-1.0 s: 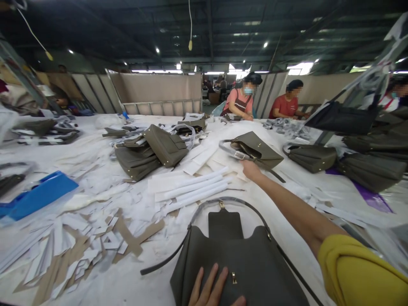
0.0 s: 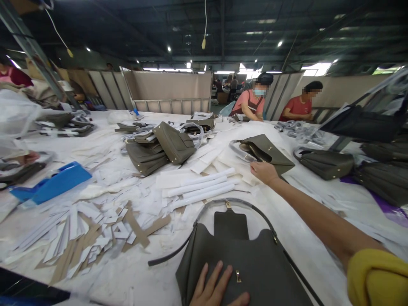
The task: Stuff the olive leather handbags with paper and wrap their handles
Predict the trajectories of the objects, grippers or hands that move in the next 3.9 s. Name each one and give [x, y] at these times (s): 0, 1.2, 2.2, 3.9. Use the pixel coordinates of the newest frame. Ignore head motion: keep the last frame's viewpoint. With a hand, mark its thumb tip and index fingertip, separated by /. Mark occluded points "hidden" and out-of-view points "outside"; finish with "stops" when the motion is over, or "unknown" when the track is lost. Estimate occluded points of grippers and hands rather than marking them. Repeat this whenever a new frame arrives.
translucent white wrapping sheet: [255, 180] [240, 275] [243, 271] [243, 275]
left hand: [231, 297]/[242, 288] outside/[236, 292] [237, 291]/[240, 264] [228, 295]/[231, 259]
right hand: [252, 167]/[253, 169] outside/[222, 273] [250, 283]/[241, 265] [249, 301]/[235, 264]

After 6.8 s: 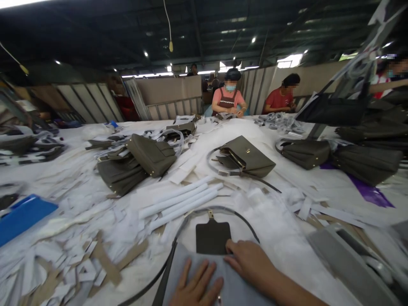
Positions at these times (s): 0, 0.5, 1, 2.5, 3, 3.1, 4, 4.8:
olive leather handbag with gold clasp: [215, 276] [219, 284] [219, 296] [215, 298] [213, 295] [213, 290] [207, 298] [217, 297]
translucent white wrapping sheet: [223, 281] [228, 302] [221, 302] stops
white rectangular foam strip: hidden hidden [160, 194] [160, 194] [160, 194] [158, 193] [204, 290] outside
left hand: [215, 304]/[224, 283] outside/[224, 285] outside/[219, 293] outside outside outside outside outside
right hand: [227, 259]/[230, 255] [211, 220]/[211, 207] [234, 291]/[215, 293] [209, 268]/[213, 269] [173, 192]/[172, 190] [164, 193]/[165, 189] [239, 304]/[216, 280] outside

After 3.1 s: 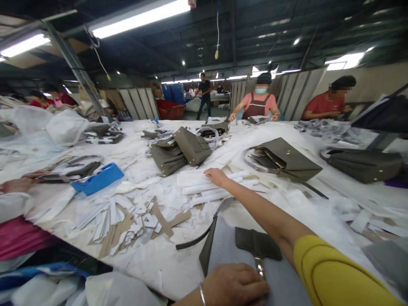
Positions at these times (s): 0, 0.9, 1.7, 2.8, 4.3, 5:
olive leather handbag with gold clasp: [255, 259] [251, 260] [261, 263] [261, 263] [262, 272] [262, 267]
translucent white wrapping sheet: [261, 268] [261, 268] [261, 268] [261, 268] [262, 278] [263, 274]
white rectangular foam strip: [199, 177] [249, 254] [266, 270] [267, 270] [262, 265] [263, 265]
left hand: outside/[273, 293] [262, 305]/[273, 294] outside/[283, 279] [276, 303]/[277, 278] [259, 298]/[279, 278] outside/[279, 278]
right hand: [205, 177]/[204, 175] [285, 272]/[261, 248] outside/[263, 279] [252, 198]/[246, 186] outside outside

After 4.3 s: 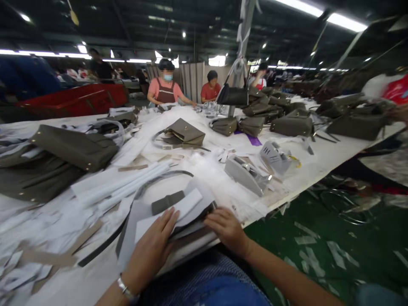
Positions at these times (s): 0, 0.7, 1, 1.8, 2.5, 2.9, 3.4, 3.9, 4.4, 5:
olive leather handbag with gold clasp: [171, 219] [171, 216] [170, 218] [172, 215] [173, 217] [173, 215] [171, 218] [172, 218] [164, 222] [144, 223]
translucent white wrapping sheet: [169, 223] [170, 220] [170, 222] [172, 220] [175, 218] [175, 216] [171, 221] [172, 221] [162, 225] [140, 229]
white rectangular foam strip: [170, 215] [172, 214] [171, 218] [173, 216] [174, 214] [173, 213] [171, 217] [173, 217] [162, 220] [139, 225]
left hand: [171, 237]/[178, 214] [178, 240]/[180, 214] [176, 236]/[181, 216] [184, 229]/[191, 211] [184, 231]/[193, 210] [190, 229]/[194, 210] [186, 228]/[194, 210] [190, 226]/[199, 208] [184, 229]/[191, 211] [168, 227]/[169, 210]
right hand: [209, 228]/[202, 225] [216, 224]/[206, 223] [202, 224]/[191, 208] [209, 218]/[203, 202] [211, 216]/[215, 208] [216, 211]/[218, 205] [207, 215]/[197, 210] [226, 209]/[221, 201] [202, 217]/[200, 206] [217, 196]/[211, 191]

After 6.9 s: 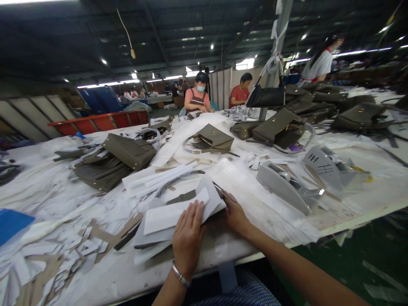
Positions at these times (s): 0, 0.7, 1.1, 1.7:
olive leather handbag with gold clasp: [182, 217] [194, 221] stops
translucent white wrapping sheet: [178, 218] [196, 224] stops
white rectangular foam strip: [177, 213] [196, 221] stops
left hand: [198, 223]/[203, 204] [216, 236]/[224, 220] stops

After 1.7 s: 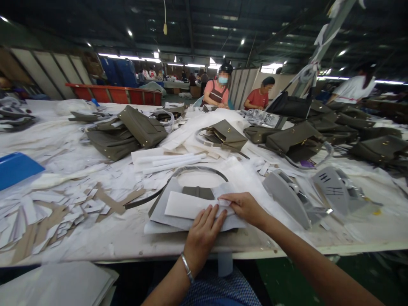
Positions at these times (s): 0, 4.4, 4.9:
right hand: [226, 201]/[218, 200] [216, 198]/[212, 199] [217, 198]/[211, 198]

